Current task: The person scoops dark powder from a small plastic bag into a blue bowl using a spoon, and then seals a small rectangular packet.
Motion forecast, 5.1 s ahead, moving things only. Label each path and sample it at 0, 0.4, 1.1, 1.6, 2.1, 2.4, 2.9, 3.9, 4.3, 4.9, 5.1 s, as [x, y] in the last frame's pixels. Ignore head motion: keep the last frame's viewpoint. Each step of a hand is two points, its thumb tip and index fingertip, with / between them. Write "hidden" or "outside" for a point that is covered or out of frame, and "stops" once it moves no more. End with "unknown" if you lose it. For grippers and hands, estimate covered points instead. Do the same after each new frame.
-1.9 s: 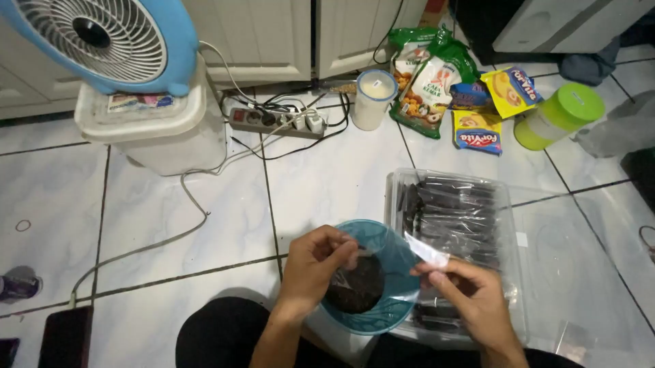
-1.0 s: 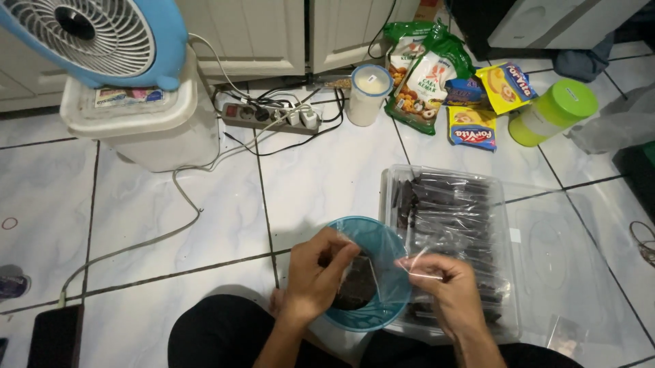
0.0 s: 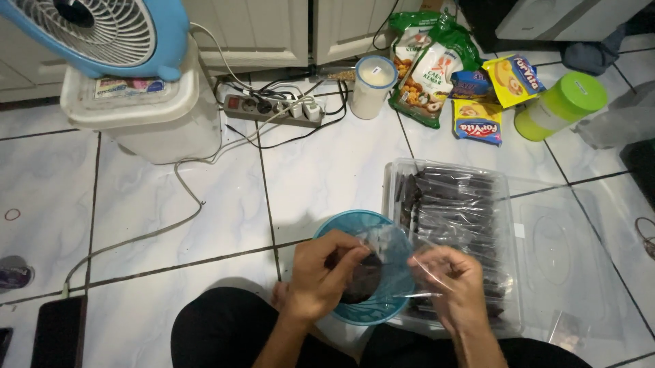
small clear plastic bag: [399, 261] [393, 260] [390, 271] [389, 274] [346, 261] [307, 253] [309, 260] [341, 266] [343, 266] [332, 258] [329, 256]
blue plastic bowl: [361, 268] [361, 268] [361, 268] [361, 268] [361, 268] [362, 267] [365, 270] [379, 272] [381, 272] [379, 269] [376, 265]
left hand: [364, 249]/[365, 250] [356, 237]/[354, 252] [405, 276]/[397, 242] [397, 279]/[383, 258] [366, 265]/[351, 235] [327, 241]/[315, 230] [335, 247]/[324, 233] [372, 268]/[359, 244] [373, 269]/[359, 244] [362, 254]/[347, 241] [355, 248]/[342, 237]
right hand: [423, 267]/[420, 262] [424, 262]/[422, 255] [394, 285]/[404, 258] [405, 300]/[403, 278] [429, 262]/[430, 244] [388, 273]/[399, 256] [394, 267]/[400, 265] [400, 271]/[404, 279] [400, 267]/[403, 280] [409, 259]/[409, 270] [415, 257]/[412, 268]

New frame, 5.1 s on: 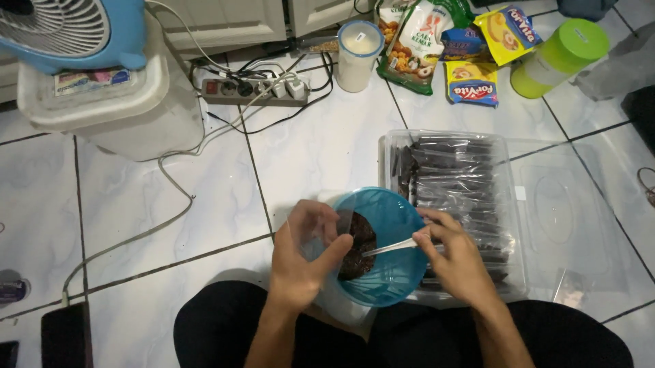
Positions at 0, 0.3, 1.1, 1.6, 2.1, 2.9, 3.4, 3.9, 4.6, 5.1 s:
small clear plastic bag: [323, 243] [311, 238] [334, 243] [338, 239] [344, 241] [360, 234] [360, 236] [345, 243] [300, 244] [329, 244]
metal spoon: [387, 248] [389, 244] [418, 232] [428, 219] [414, 217] [396, 222] [403, 223] [506, 236] [380, 237] [383, 223]
left hand: [351, 233]/[336, 222] [335, 223]/[325, 215] [336, 259]/[326, 229] [339, 260]/[326, 229] [346, 265]/[329, 230] [364, 255]/[354, 226] [375, 244]/[368, 222] [361, 253]/[355, 227] [315, 245]/[311, 225] [337, 257]/[333, 237]
right hand: [415, 234]/[413, 245] [426, 228]/[420, 241] [475, 210]/[454, 217] [492, 195]/[469, 197] [470, 190]/[453, 201] [441, 189]/[428, 210] [460, 216]/[446, 214] [597, 241]/[609, 252] [397, 230]/[402, 232] [400, 223]/[402, 224]

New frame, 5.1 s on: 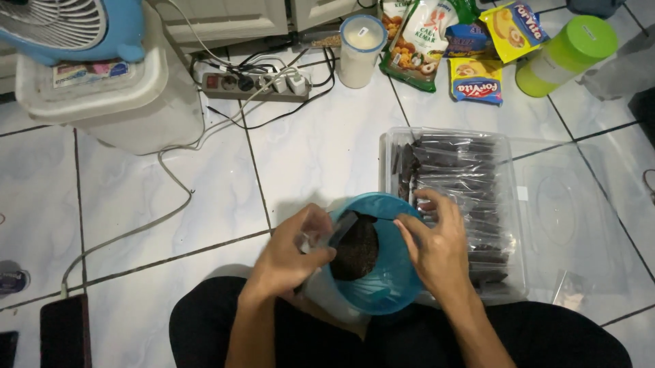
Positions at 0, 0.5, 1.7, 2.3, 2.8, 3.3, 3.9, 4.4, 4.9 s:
small clear plastic bag: [325, 240] [337, 241] [328, 235] [316, 227] [330, 229] [334, 230] [336, 231] [346, 228] [346, 226]
metal spoon: [381, 220] [385, 240] [390, 239] [399, 235] [424, 223] [423, 205] [403, 197] [387, 203] [387, 220]
blue plastic bowl: [372, 252] [380, 253] [374, 249] [360, 240] stops
left hand: [333, 253]/[330, 233] [351, 258]/[345, 237] [338, 245]/[333, 227] [321, 239]/[312, 219] [333, 240]/[318, 213] [339, 243]/[320, 214] [343, 241]/[323, 210] [344, 244]/[332, 210] [348, 243]/[333, 217]
right hand: [398, 220]/[401, 221] [398, 228]/[402, 230] [417, 212]/[418, 228] [448, 203]/[443, 221] [484, 193]/[469, 204] [491, 173]/[472, 189] [461, 161]/[446, 179] [432, 167]/[429, 195] [427, 225]/[417, 215]

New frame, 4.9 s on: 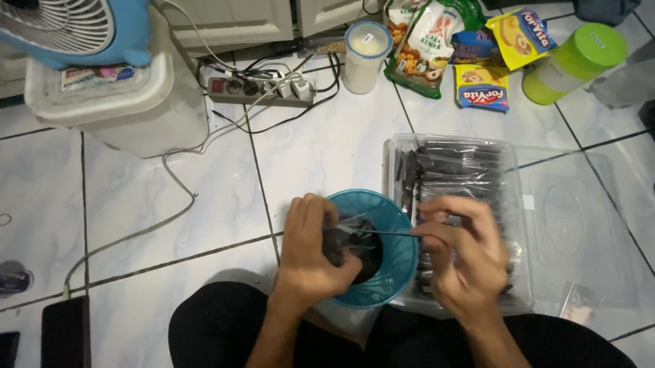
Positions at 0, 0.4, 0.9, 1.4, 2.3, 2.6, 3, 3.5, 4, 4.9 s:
small clear plastic bag: [346, 237] [314, 235] [297, 241] [303, 256] [314, 249] [315, 248] [310, 244] [305, 235] [317, 228] [334, 238]
metal spoon: [387, 233] [436, 217] [377, 235] [385, 232] [382, 247] [378, 251] [370, 251] [378, 246] [390, 236] [412, 234]
blue plastic bowl: [363, 248] [363, 248] [359, 252] [369, 260] [377, 257] [376, 255] [371, 254] [364, 253] stops
left hand: [348, 254]/[333, 228] [321, 247]/[312, 221] [313, 242]/[305, 225] [314, 252]/[315, 237] [327, 251]/[316, 239] [327, 248]/[323, 236] [325, 246]/[318, 233] [319, 238]/[313, 227] [323, 237]/[314, 223] [337, 246]/[318, 229]
right hand: [428, 240]/[418, 228] [543, 222]/[504, 225] [391, 228]/[395, 230] [396, 230]/[400, 233] [394, 232]/[396, 235] [395, 229]/[393, 234] [392, 230]/[396, 240] [404, 223]/[409, 235] [430, 209]/[426, 225] [473, 207]/[455, 205]

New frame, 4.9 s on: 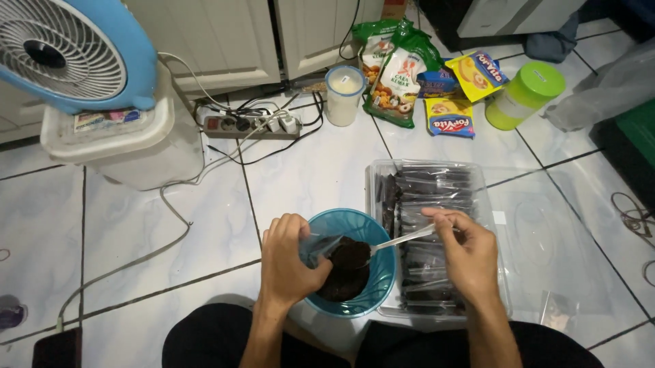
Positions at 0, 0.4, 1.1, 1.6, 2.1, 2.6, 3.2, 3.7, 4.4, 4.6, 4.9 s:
small clear plastic bag: [319, 250] [323, 251] [326, 252] [333, 249] [335, 250] [318, 252] [319, 284] [331, 285] [393, 270] [398, 268] [394, 277]
metal spoon: [389, 243] [394, 241] [401, 232] [379, 232] [370, 234] [421, 231] [369, 254] [369, 251] stops
left hand: [322, 258]/[305, 243] [326, 261]/[310, 241] [325, 264]/[309, 238] [332, 265]/[314, 236] [336, 262]/[321, 234] [325, 262]/[315, 236] [302, 277]/[335, 249] [319, 290]/[361, 265] [391, 305]/[413, 256] [404, 290]/[418, 273] [400, 294]/[414, 281]
right hand: [438, 216]/[424, 216] [449, 213]/[431, 215] [460, 205]/[445, 224] [422, 207]/[408, 204] [405, 221]/[392, 222] [513, 242]/[489, 236] [365, 257]/[373, 257] [391, 232]/[385, 232] [425, 248]/[425, 252] [426, 243]/[425, 247] [429, 242]/[423, 244]

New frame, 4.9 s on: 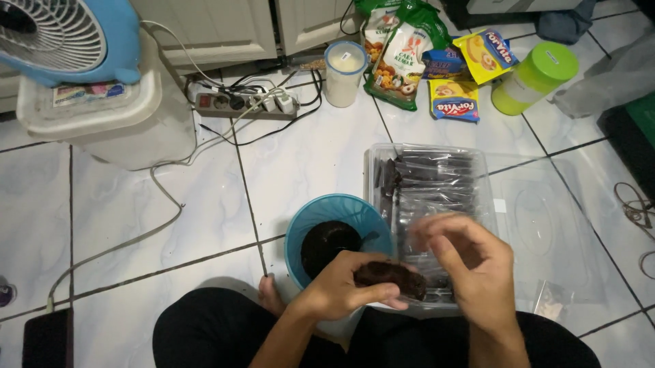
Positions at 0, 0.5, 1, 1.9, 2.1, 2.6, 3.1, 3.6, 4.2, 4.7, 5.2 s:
small clear plastic bag: [394, 270] [373, 249] [368, 246] [384, 237] [381, 242] [376, 245] [376, 226] [371, 230] [389, 242] [402, 260] [429, 242]
left hand: [400, 288]/[414, 274] [383, 258]/[388, 231] [381, 258]/[382, 226] [376, 252]/[392, 239] [358, 238]/[366, 233] [352, 237]/[349, 227] [359, 244]/[352, 218] [349, 232]/[348, 228] [370, 248]/[372, 246] [398, 264]/[399, 262] [433, 305]/[424, 259]
right hand: [433, 235]/[426, 237] [402, 264]/[385, 235] [406, 283]/[387, 258] [415, 234]/[412, 232] [403, 239]/[400, 234] [399, 233]/[411, 224] [392, 244]/[401, 224] [395, 238]/[397, 226] [409, 246]/[411, 236] [410, 267]/[404, 255] [442, 244]/[436, 240]

